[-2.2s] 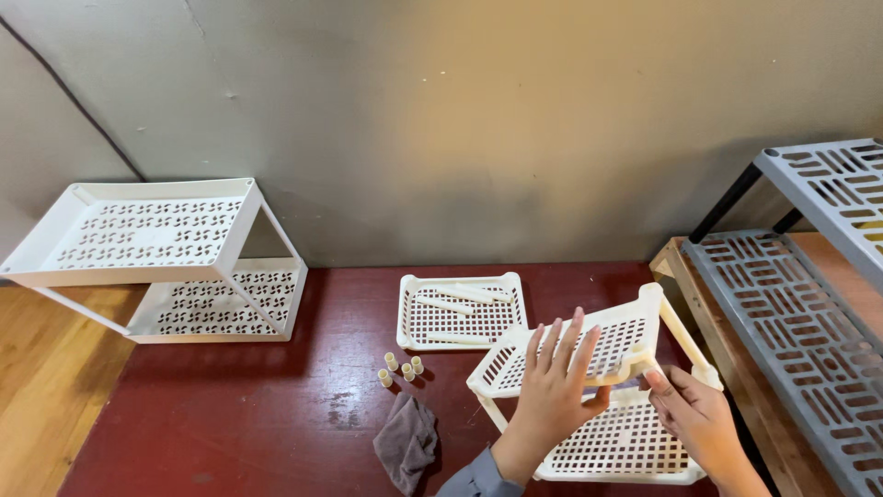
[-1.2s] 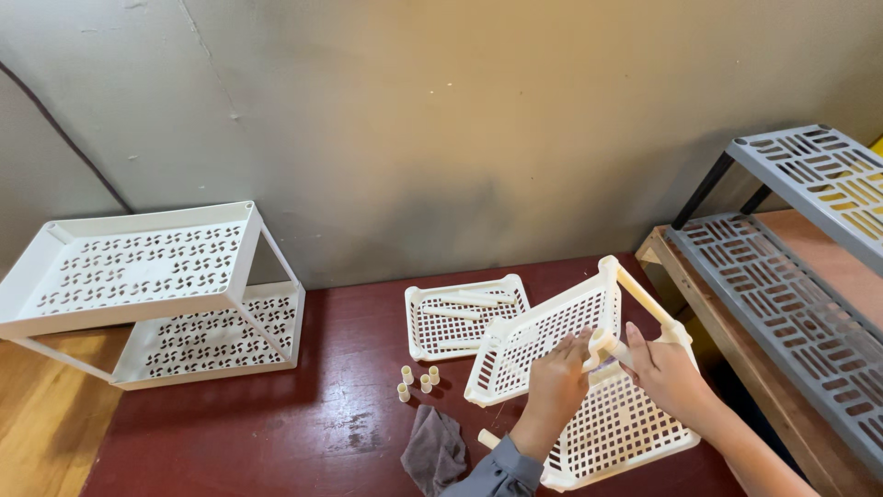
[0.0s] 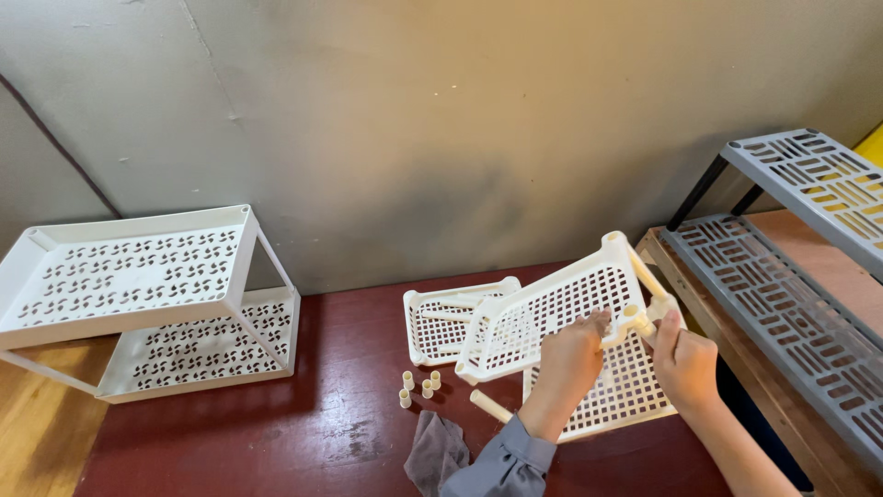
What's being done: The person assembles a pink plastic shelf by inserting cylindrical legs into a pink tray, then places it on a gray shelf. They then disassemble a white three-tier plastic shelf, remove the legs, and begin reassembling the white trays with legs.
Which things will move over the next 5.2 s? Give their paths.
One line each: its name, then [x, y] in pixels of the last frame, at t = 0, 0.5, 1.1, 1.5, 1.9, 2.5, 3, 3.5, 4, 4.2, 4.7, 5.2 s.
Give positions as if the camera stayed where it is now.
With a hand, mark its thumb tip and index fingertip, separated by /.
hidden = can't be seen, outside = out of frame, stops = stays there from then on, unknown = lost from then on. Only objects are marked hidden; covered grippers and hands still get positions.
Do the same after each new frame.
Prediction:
white lattice tray: [552, 315] [550, 332] [561, 326] [536, 319] [553, 312] [585, 316] [588, 328] [603, 324] [621, 282] [631, 278] [630, 298] [626, 285]
white lattice tray with attached legs: [614, 380] [616, 403] [632, 386] [613, 404] [619, 402] [630, 417] [670, 416] [695, 388] [704, 430] [683, 431] [705, 401] [687, 429]
left hand: [596, 340]/[609, 316] [595, 344]/[613, 322] [602, 351]/[627, 321] [581, 348]/[605, 321] [589, 355]/[615, 334] [562, 370]/[583, 335] [664, 343]/[634, 339] [645, 311]/[625, 327] [660, 309]/[634, 321] [673, 309]/[642, 319] [680, 298]/[655, 310] [646, 297]/[627, 308]
right hand: [663, 314]/[655, 340] [658, 317]/[656, 359] [686, 336]/[672, 339] [712, 322]/[692, 359] [690, 349]/[684, 314] [672, 308]/[656, 318] [664, 316]/[654, 330] [656, 292]/[665, 306] [665, 289]/[675, 329] [680, 292]/[680, 325] [710, 288]/[709, 319] [687, 296]/[688, 336]

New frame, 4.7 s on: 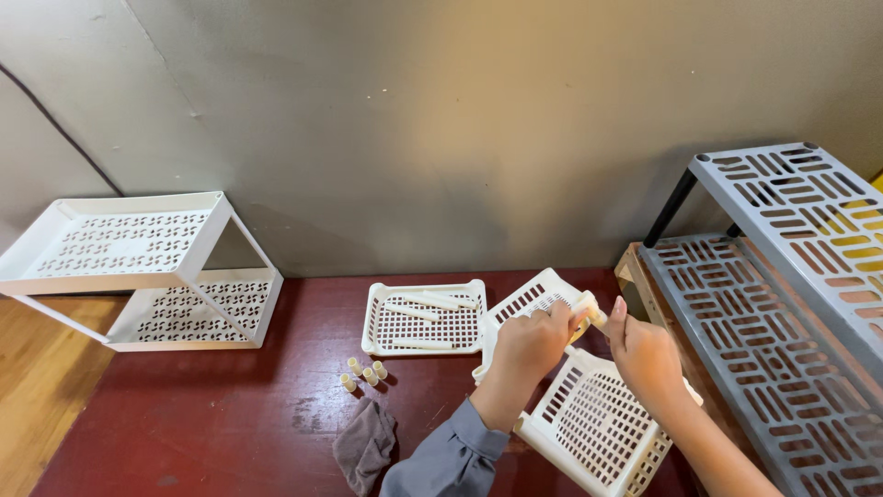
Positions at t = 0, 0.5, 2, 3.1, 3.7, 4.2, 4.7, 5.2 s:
white lattice tray: [531, 311] [532, 297] [404, 302] [383, 306] [423, 267] [416, 304] [450, 330] [499, 301]
white lattice tray with attached legs: [600, 425] [589, 452] [527, 407] stops
white lattice tray holding loose tubes: [425, 319] [425, 319] [425, 319] [425, 319] [425, 319] [427, 322] [389, 285] [335, 279]
left hand: [581, 315]/[555, 325] [551, 311]/[529, 320] [407, 337]/[370, 331] [324, 351]/[324, 353] [364, 335]/[365, 339] [395, 337]/[394, 336] [341, 318]/[341, 317] [278, 318]/[281, 321]
right hand: [614, 308]/[619, 341] [605, 314]/[607, 356] [653, 344]/[625, 353] [495, 323]/[490, 328] [501, 313]/[496, 319] [496, 322]/[494, 330] [536, 350]/[529, 352] [576, 339]/[573, 338]

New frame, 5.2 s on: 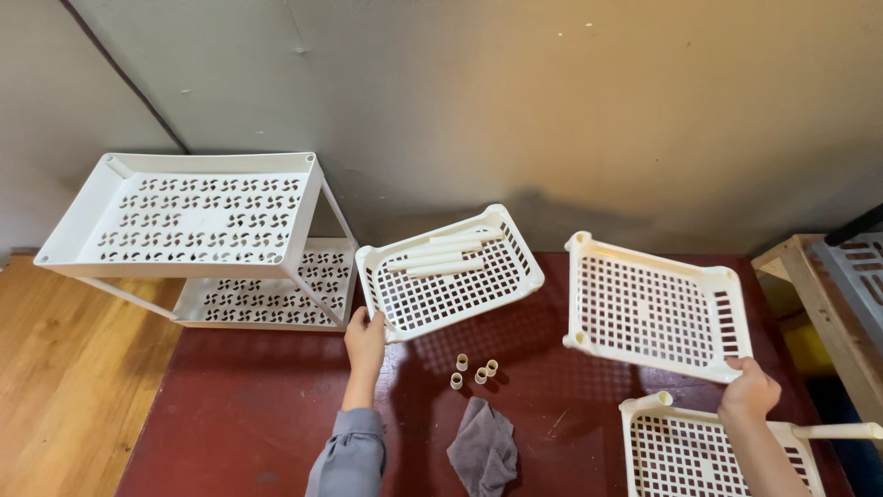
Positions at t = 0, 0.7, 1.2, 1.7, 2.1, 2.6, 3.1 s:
white lattice tray: [654, 309] [569, 360] [573, 377] stops
white lattice tray holding loose tubes: [450, 272] [554, 300] [567, 324] stops
left hand: [379, 312]/[378, 314] [477, 322]/[474, 319] [503, 347]/[499, 347] [501, 352]/[491, 357] stops
right hand: [737, 355]/[729, 352] [637, 346]/[631, 358] [644, 333]/[641, 332] [639, 343]/[645, 335] stops

